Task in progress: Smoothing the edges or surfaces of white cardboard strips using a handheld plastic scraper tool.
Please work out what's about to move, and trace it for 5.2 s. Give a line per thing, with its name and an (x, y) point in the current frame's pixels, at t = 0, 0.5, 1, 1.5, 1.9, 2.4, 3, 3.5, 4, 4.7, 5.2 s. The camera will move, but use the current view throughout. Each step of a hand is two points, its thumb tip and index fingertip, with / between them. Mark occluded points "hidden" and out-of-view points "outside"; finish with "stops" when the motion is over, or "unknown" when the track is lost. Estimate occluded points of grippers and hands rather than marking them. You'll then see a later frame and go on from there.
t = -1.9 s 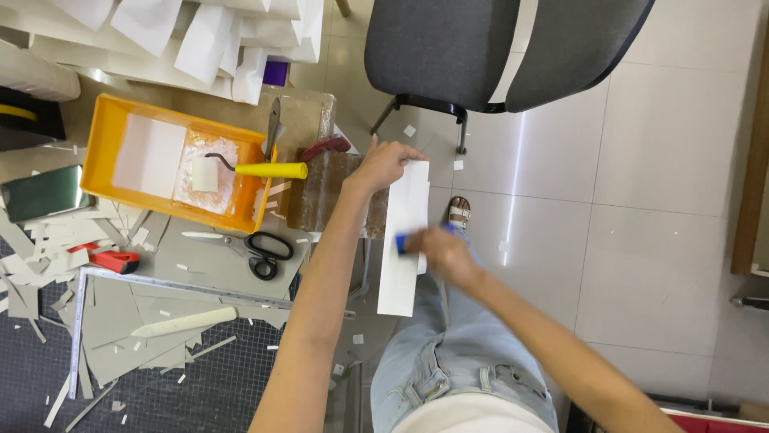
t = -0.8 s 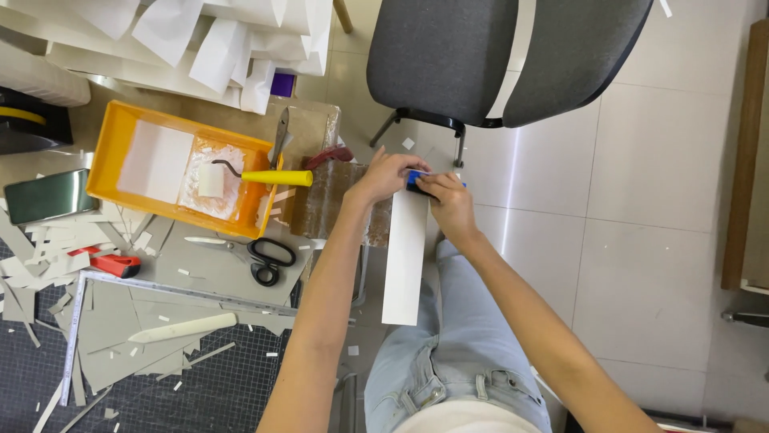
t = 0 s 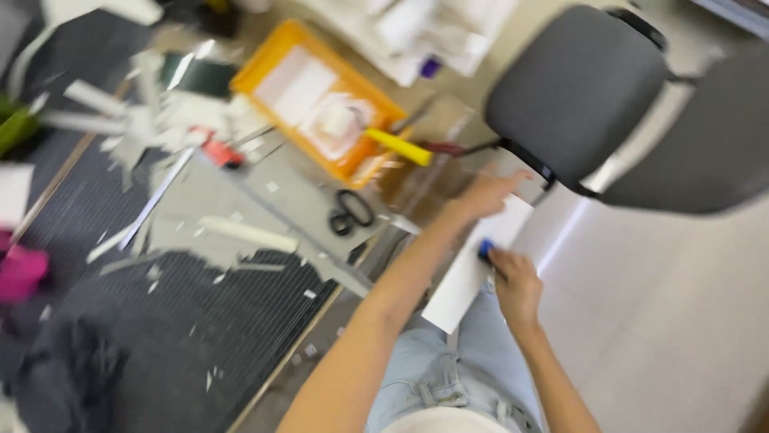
white cardboard box piece: (476, 265) (481, 245) (481, 245) (481, 245) (478, 245) (458, 249) (469, 251) (468, 243) (478, 226) (486, 226) (503, 202)
blue plastic scraper: (489, 254) (545, 242) (553, 224) (449, 268) (460, 233) (519, 204) (505, 178) (489, 191) (490, 193) (457, 225) (474, 203)
left hand: (498, 199)/(527, 178) (183, 252)/(146, 248) (93, 391)/(86, 392) (187, 294)/(170, 337) (461, 222)/(457, 214) (503, 219)/(536, 189) (503, 186)/(507, 159) (487, 201)/(482, 174) (488, 205)/(483, 174) (458, 235)/(451, 206) (477, 209)/(464, 182)
right hand: (499, 265)/(489, 252) (543, 240)/(550, 219) (555, 218)/(555, 199) (452, 270)/(457, 252) (499, 239)/(500, 226) (476, 244)/(481, 231) (478, 243)/(498, 224) (472, 244)/(497, 222) (486, 220)/(506, 207) (491, 253)/(510, 230) (458, 272)/(501, 220)

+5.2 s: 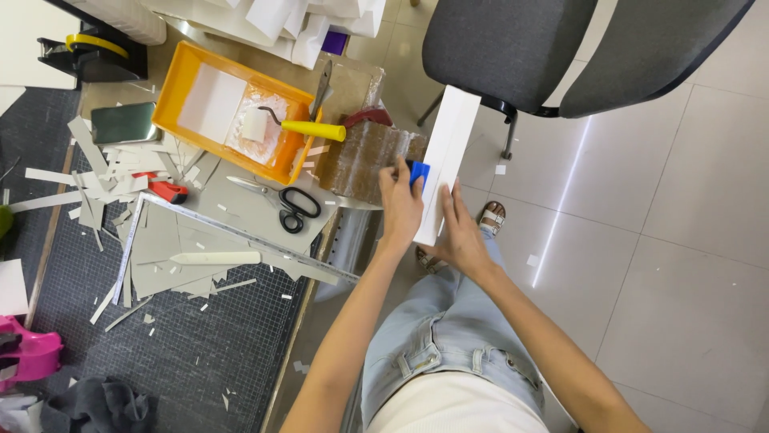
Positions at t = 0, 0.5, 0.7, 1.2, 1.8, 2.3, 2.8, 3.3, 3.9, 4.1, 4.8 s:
white cardboard box piece: (445, 165) (453, 144) (449, 143) (451, 142) (456, 143) (457, 142) stops
blue plastic scraper: (417, 174) (423, 189) (411, 231) (492, 184) (469, 205) (472, 184) (482, 155) (499, 92) (507, 52) (506, 46) (507, 70)
left hand: (422, 180)/(401, 157) (424, 197)/(410, 171) (412, 238)/(398, 211) (488, 167)/(485, 179) (464, 174)/(461, 138) (451, 169)/(451, 138) (447, 168)/(442, 138) (457, 179)/(443, 134) (457, 175)/(465, 142) stops
right hand: (423, 248)/(444, 184) (430, 229)/(449, 164) (428, 229)/(449, 165) (475, 191)/(471, 196) (453, 209)/(461, 205) (456, 189)/(465, 187) (466, 160)/(474, 156) (485, 97)/(494, 94) (496, 60)/(503, 56) (496, 53)/(503, 50) (512, 73)/(499, 55)

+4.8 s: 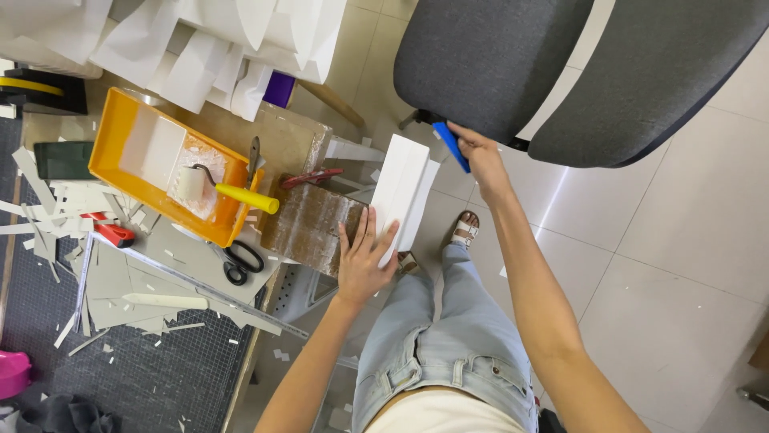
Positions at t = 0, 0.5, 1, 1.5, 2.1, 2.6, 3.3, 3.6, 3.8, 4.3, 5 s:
white cardboard box piece: (399, 202) (398, 206) (396, 208) (393, 217) (382, 222) (400, 196) (412, 264) (389, 257) (383, 261) (376, 250) (382, 242)
blue plastic scraper: (452, 144) (446, 137) (433, 156) (389, 301) (409, 296) (399, 323) (408, 269) (412, 247) (408, 247) (414, 246) (416, 236)
left hand: (394, 251)/(400, 223) (393, 252)/(400, 225) (394, 255)/(398, 228) (388, 246)/(380, 226) (366, 252)/(361, 240) (382, 271)/(385, 264) (409, 150)/(396, 137) (379, 176)/(370, 154) (403, 264)/(381, 252) (376, 252)/(361, 258) (375, 240)/(362, 253)
right hand: (456, 148)/(444, 128) (458, 135)/(441, 119) (452, 156)/(453, 130) (376, 311)/(385, 297) (399, 306)/(410, 304) (388, 337)/(391, 314) (406, 289)/(421, 267) (390, 253)/(395, 234) (392, 247)/(402, 220) (381, 251)/(405, 218) (384, 243)/(409, 214)

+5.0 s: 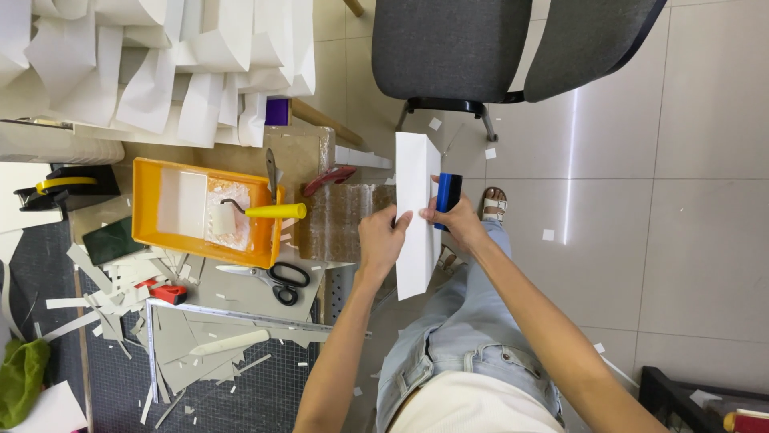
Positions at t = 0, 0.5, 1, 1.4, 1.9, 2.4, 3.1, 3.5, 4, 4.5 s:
blue plastic scraper: (447, 198) (444, 200) (470, 236) (488, 260) (443, 200) (430, 273) (432, 219) (431, 154) (439, 211) (423, 188)
left hand: (409, 212)/(400, 229) (410, 214)/(396, 228) (483, 197)/(464, 171) (470, 203)/(461, 171) (416, 218)/(412, 188) (414, 219)/(409, 189) (411, 224)/(405, 193) (411, 222)/(406, 193) (410, 223)/(405, 194) (402, 223)/(399, 199)
right hand: (419, 215)/(432, 182) (416, 211)/(434, 189) (412, 231)/(438, 207) (489, 250)/(488, 248) (437, 202)/(446, 175) (429, 277)/(426, 260) (428, 218)/(431, 197) (427, 162)/(428, 136) (431, 222)/(434, 210) (432, 196)/(422, 176)

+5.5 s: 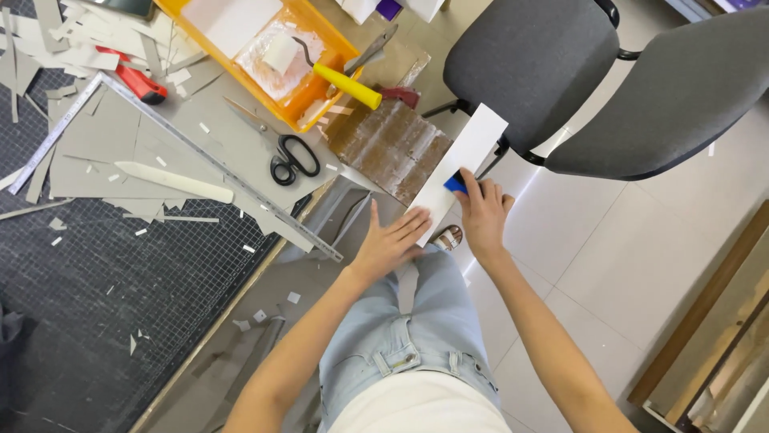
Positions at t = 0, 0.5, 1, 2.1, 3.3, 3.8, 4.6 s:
white cardboard box piece: (454, 176) (469, 152) (470, 150) (467, 157) (471, 154) (470, 155) (471, 147)
blue plastic scraper: (458, 183) (446, 186) (435, 214) (440, 220) (438, 223) (452, 197) (435, 195)
left hand: (428, 251)/(436, 221) (434, 224)/(414, 174) (435, 224)/(420, 178) (436, 225)/(430, 185) (433, 224)/(429, 187) (441, 228)/(429, 187) (442, 226)/(418, 181)
right hand: (457, 190)/(464, 168) (445, 202)/(442, 184) (437, 219)/(437, 198) (441, 222)/(433, 211) (438, 233)/(442, 213) (453, 202)/(455, 180) (438, 193)/(429, 188)

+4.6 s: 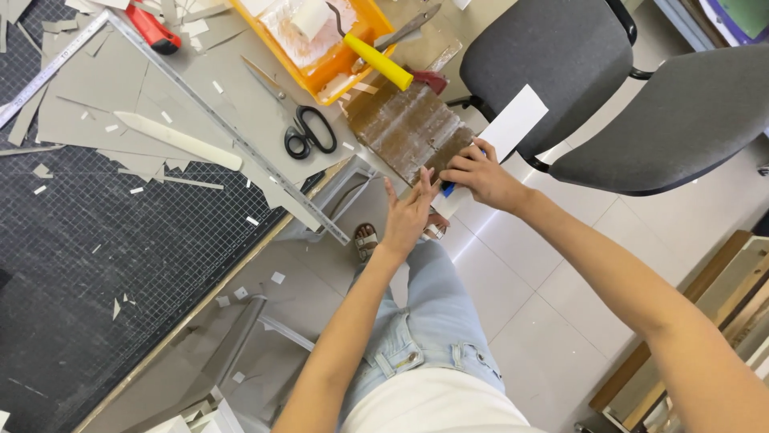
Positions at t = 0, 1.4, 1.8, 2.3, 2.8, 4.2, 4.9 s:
white cardboard box piece: (493, 142) (490, 153) (487, 152) (493, 154) (485, 158) (432, 206) (429, 207)
blue plastic scraper: (448, 188) (504, 136) (486, 149) (520, 136) (443, 220) (480, 174) (496, 163)
left hand: (451, 220)/(435, 171) (451, 221)/(428, 167) (450, 223)/(428, 168) (454, 225)/(429, 167) (458, 173)/(457, 174) (482, 147)/(491, 155) (474, 146)/(489, 158)
right hand: (451, 186)/(443, 180) (501, 155)/(502, 127) (486, 170)/(480, 144) (515, 152)/(523, 125) (457, 187)/(479, 180) (473, 189)/(469, 193) (490, 174)/(482, 165)

